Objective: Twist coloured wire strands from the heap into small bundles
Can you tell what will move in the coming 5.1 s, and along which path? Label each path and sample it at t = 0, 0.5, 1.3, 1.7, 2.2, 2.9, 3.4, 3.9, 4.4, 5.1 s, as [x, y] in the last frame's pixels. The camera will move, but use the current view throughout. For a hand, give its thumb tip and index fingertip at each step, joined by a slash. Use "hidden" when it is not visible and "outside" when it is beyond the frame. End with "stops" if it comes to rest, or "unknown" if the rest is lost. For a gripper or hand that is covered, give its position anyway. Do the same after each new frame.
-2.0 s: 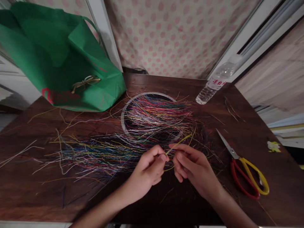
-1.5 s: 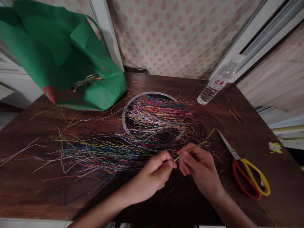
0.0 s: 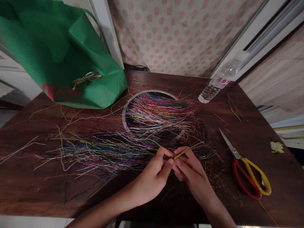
small yellow wire bundle: [174, 158] [172, 156] [176, 162] [191, 190] [165, 156] [164, 166] [181, 224] [186, 212] [187, 210] [186, 193]
left hand: [174, 160]/[175, 162] [171, 158]/[172, 161] [174, 162]/[175, 170] [182, 191]/[186, 192] [159, 165]/[161, 170] [155, 175]/[160, 180] [160, 211]/[167, 222] [167, 202]/[174, 210] [170, 204]/[177, 211] [171, 189]/[176, 199]
right hand: [176, 157]/[176, 156] [175, 162]/[174, 166] [193, 200]/[183, 192] [191, 175]/[189, 183] [167, 153]/[172, 161] [164, 170]/[172, 176] [177, 178]/[187, 189] [184, 168]/[189, 180] [185, 175]/[189, 186] [181, 177]/[187, 180]

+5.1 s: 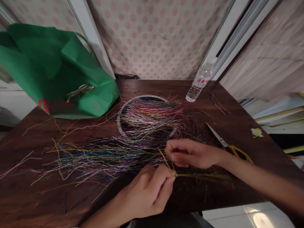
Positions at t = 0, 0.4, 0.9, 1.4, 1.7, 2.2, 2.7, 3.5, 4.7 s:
small yellow wire bundle: [176, 175] [164, 154] [173, 164] [165, 157] [162, 152] [166, 155] [165, 155] [165, 153] [162, 149]
left hand: [164, 176]/[169, 182] [159, 159]/[162, 163] [165, 171]/[170, 175] [159, 164]/[163, 166] [162, 152]/[158, 158] [167, 155]/[165, 162] [166, 158]/[167, 167] [162, 160]/[166, 165] [162, 148]/[159, 156]
right hand: [170, 161]/[176, 165] [170, 163]/[171, 167] [177, 160]/[178, 169] [166, 161]/[170, 169] [168, 157]/[166, 158] [167, 158]/[168, 156] [166, 158]/[168, 154] [165, 151]/[166, 156] [171, 166]/[170, 171]

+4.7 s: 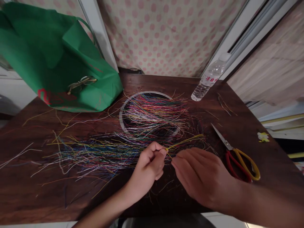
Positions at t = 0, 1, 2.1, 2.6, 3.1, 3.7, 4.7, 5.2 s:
small yellow wire bundle: [167, 149] [166, 150] [175, 160] [167, 149] [174, 156] [179, 170] [176, 164] [180, 167]
left hand: [167, 149]/[164, 156] [166, 148]/[161, 156] [173, 158]/[169, 166] [164, 151]/[164, 158] [167, 163]/[171, 164] [173, 174]/[176, 176] [170, 172]/[175, 170] [176, 169]/[175, 177]
right hand: [176, 168]/[175, 174] [182, 178]/[185, 193] [176, 147]/[182, 151] [180, 172]/[180, 181] [183, 161]/[182, 170] [175, 147]/[180, 155] [175, 167]/[177, 165] [178, 164]/[179, 165]

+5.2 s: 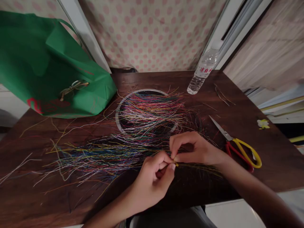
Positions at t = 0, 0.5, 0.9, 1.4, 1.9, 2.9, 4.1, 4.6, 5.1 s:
small yellow wire bundle: [176, 164] [167, 153] [168, 155] [172, 159] [173, 160] [176, 155] [175, 163] [171, 158] [183, 146]
left hand: [173, 166]/[172, 174] [166, 151]/[161, 161] [164, 160]/[166, 165] [167, 169]/[171, 165] [167, 168]/[171, 169] [168, 165]/[172, 166] [171, 161]/[169, 171] [171, 157]/[163, 162] [172, 160]/[170, 169]
right hand: [174, 161]/[175, 162] [175, 175]/[171, 173] [178, 160]/[172, 162] [172, 164]/[172, 162] [169, 161]/[176, 160] [179, 157]/[175, 159] [177, 163]/[171, 161] [175, 158]/[171, 158] [193, 129]/[192, 135]

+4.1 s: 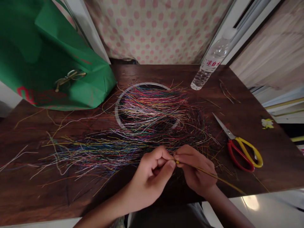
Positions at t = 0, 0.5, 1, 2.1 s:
small yellow wire bundle: [178, 163] [174, 157] [187, 145] [184, 164]
left hand: [174, 160]/[172, 171] [175, 156]/[165, 161] [174, 158]/[172, 168] [175, 181]/[182, 169]
right hand: [179, 162]/[174, 161] [178, 157]/[174, 156] [199, 127]/[197, 134] [233, 190]/[235, 192]

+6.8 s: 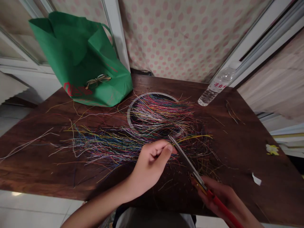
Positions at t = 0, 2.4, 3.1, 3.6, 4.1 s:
small yellow wire bundle: [175, 142] [167, 155] [171, 162] [253, 117] hidden
red and yellow handled scissors: [202, 184] [243, 166] [247, 169] stops
left hand: [173, 146]/[176, 160] [170, 128]/[170, 131] [175, 133]/[173, 136] [134, 118]/[135, 114] [137, 122]/[139, 119]
right hand: [209, 206]/[194, 180] [234, 163]/[233, 152] [174, 175]/[163, 169] [259, 118]/[247, 124] unknown

